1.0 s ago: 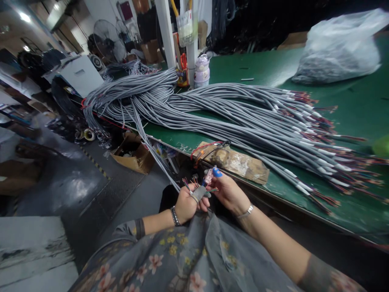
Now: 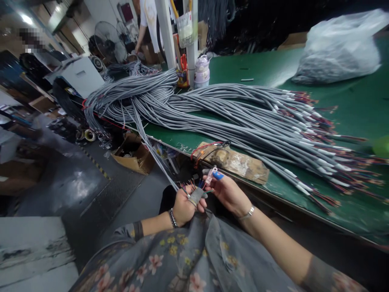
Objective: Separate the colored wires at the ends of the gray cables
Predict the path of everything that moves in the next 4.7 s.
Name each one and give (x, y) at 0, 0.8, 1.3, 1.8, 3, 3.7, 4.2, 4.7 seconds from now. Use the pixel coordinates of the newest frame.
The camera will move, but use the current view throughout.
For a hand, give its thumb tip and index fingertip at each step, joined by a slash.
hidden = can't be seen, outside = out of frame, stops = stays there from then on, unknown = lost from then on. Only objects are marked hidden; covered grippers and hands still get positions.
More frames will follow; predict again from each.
left hand: (204, 187)/(203, 197) (205, 186)/(203, 196) (205, 190)/(201, 201) (213, 204)/(206, 212) (212, 201)/(207, 213) (205, 193)/(201, 205) (198, 186)/(197, 197) (202, 188)/(202, 198)
right hand: (211, 171)/(206, 175) (213, 169)/(208, 171) (212, 185)/(205, 190) (205, 195)/(206, 196) (204, 196)/(206, 199) (197, 187)/(199, 192) (201, 188)/(203, 192) (217, 172)/(209, 180)

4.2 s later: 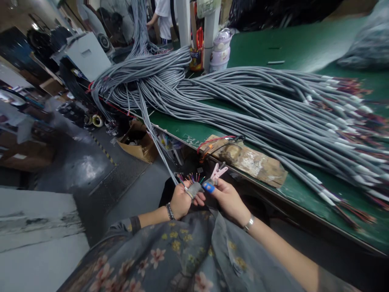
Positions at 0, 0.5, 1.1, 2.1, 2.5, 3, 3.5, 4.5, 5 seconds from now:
left hand: (201, 182)/(200, 191) (206, 184)/(204, 194) (215, 185)/(212, 196) (212, 187)/(210, 197) (214, 184)/(212, 194) (211, 186)/(209, 196) (209, 181)/(209, 190) (204, 183)/(205, 189) (207, 183)/(206, 189)
right hand: (205, 184)/(206, 188) (224, 169)/(215, 176) (222, 164)/(212, 170) (220, 168)/(213, 171) (223, 164)/(212, 168) (226, 162)/(214, 169) (226, 166)/(217, 174) (227, 162)/(214, 170) (222, 162)/(214, 166)

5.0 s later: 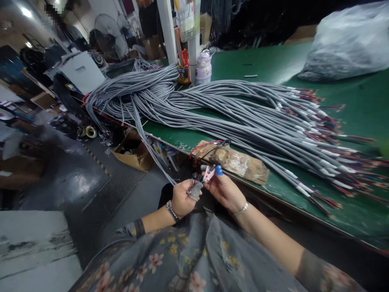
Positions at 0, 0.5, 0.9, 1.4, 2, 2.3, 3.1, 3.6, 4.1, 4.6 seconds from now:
gray cable with colored wire ends: (158, 163) (157, 164) (158, 162) (159, 171) (159, 168) stops
left hand: (201, 186)/(200, 192) (201, 189)/(199, 195) (194, 182)/(198, 178) (207, 204)/(209, 203) (215, 205)/(207, 207) (212, 196)/(207, 205) (213, 205)/(205, 208) (206, 194)/(203, 204) (203, 197)/(201, 204) (203, 196)/(201, 204)
right hand: (212, 166)/(206, 170) (219, 165)/(206, 172) (217, 176)/(215, 180) (204, 200)/(209, 202) (205, 196)/(208, 196) (206, 191)/(209, 193) (203, 195)/(206, 199) (201, 192)/(206, 196) (200, 191)/(201, 191) (199, 188)/(202, 192)

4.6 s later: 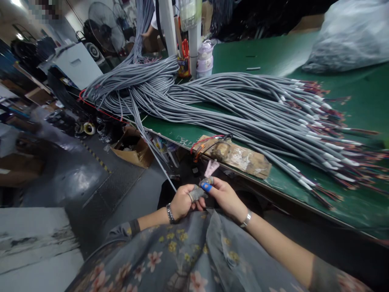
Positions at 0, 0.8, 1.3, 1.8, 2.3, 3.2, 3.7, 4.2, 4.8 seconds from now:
left hand: (204, 191)/(202, 199) (201, 187)/(199, 196) (201, 186)/(200, 195) (203, 183)/(201, 190) (205, 181)/(205, 191) (201, 186)/(200, 192) (203, 182)/(201, 190) (203, 182)/(202, 188) (204, 186)/(202, 192)
right hand: (201, 183)/(203, 187) (201, 184)/(204, 187) (216, 166)/(208, 175) (216, 159)/(203, 168) (214, 158)/(206, 165) (219, 157)/(206, 166) (212, 160)/(206, 168) (214, 161)/(206, 165) (213, 162)/(206, 168)

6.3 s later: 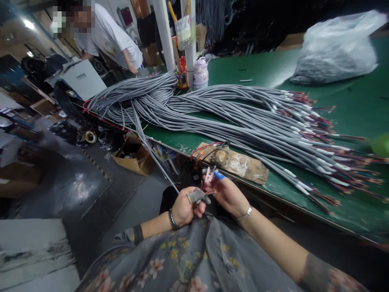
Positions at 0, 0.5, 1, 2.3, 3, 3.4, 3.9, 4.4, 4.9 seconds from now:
left hand: (204, 191)/(205, 200) (204, 187)/(205, 197) (205, 188)/(206, 197) (212, 199)/(209, 211) (203, 190)/(203, 197) (198, 187)/(199, 193) (207, 194)/(204, 206) (210, 201)/(207, 212) (205, 194)/(202, 204)
right hand: (214, 170)/(207, 174) (218, 168)/(208, 175) (213, 165)/(207, 172) (206, 192)/(208, 196) (205, 189)/(208, 193) (203, 193)/(207, 197) (203, 189)/(205, 193) (202, 193)/(203, 194) (204, 190)/(205, 193)

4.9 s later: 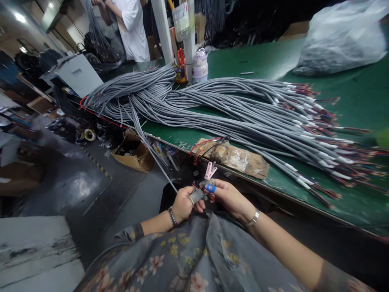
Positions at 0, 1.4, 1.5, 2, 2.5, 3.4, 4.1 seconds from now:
left hand: (204, 190)/(202, 200) (209, 188)/(208, 196) (210, 188)/(208, 196) (210, 187)/(207, 195) (209, 188)/(207, 198) (206, 184)/(205, 193) (205, 184)/(204, 193)
right hand: (203, 186)/(204, 189) (218, 164)/(208, 175) (217, 162)/(205, 172) (213, 161)/(206, 169) (211, 166)/(207, 171) (215, 160)/(205, 169) (214, 164)/(207, 172)

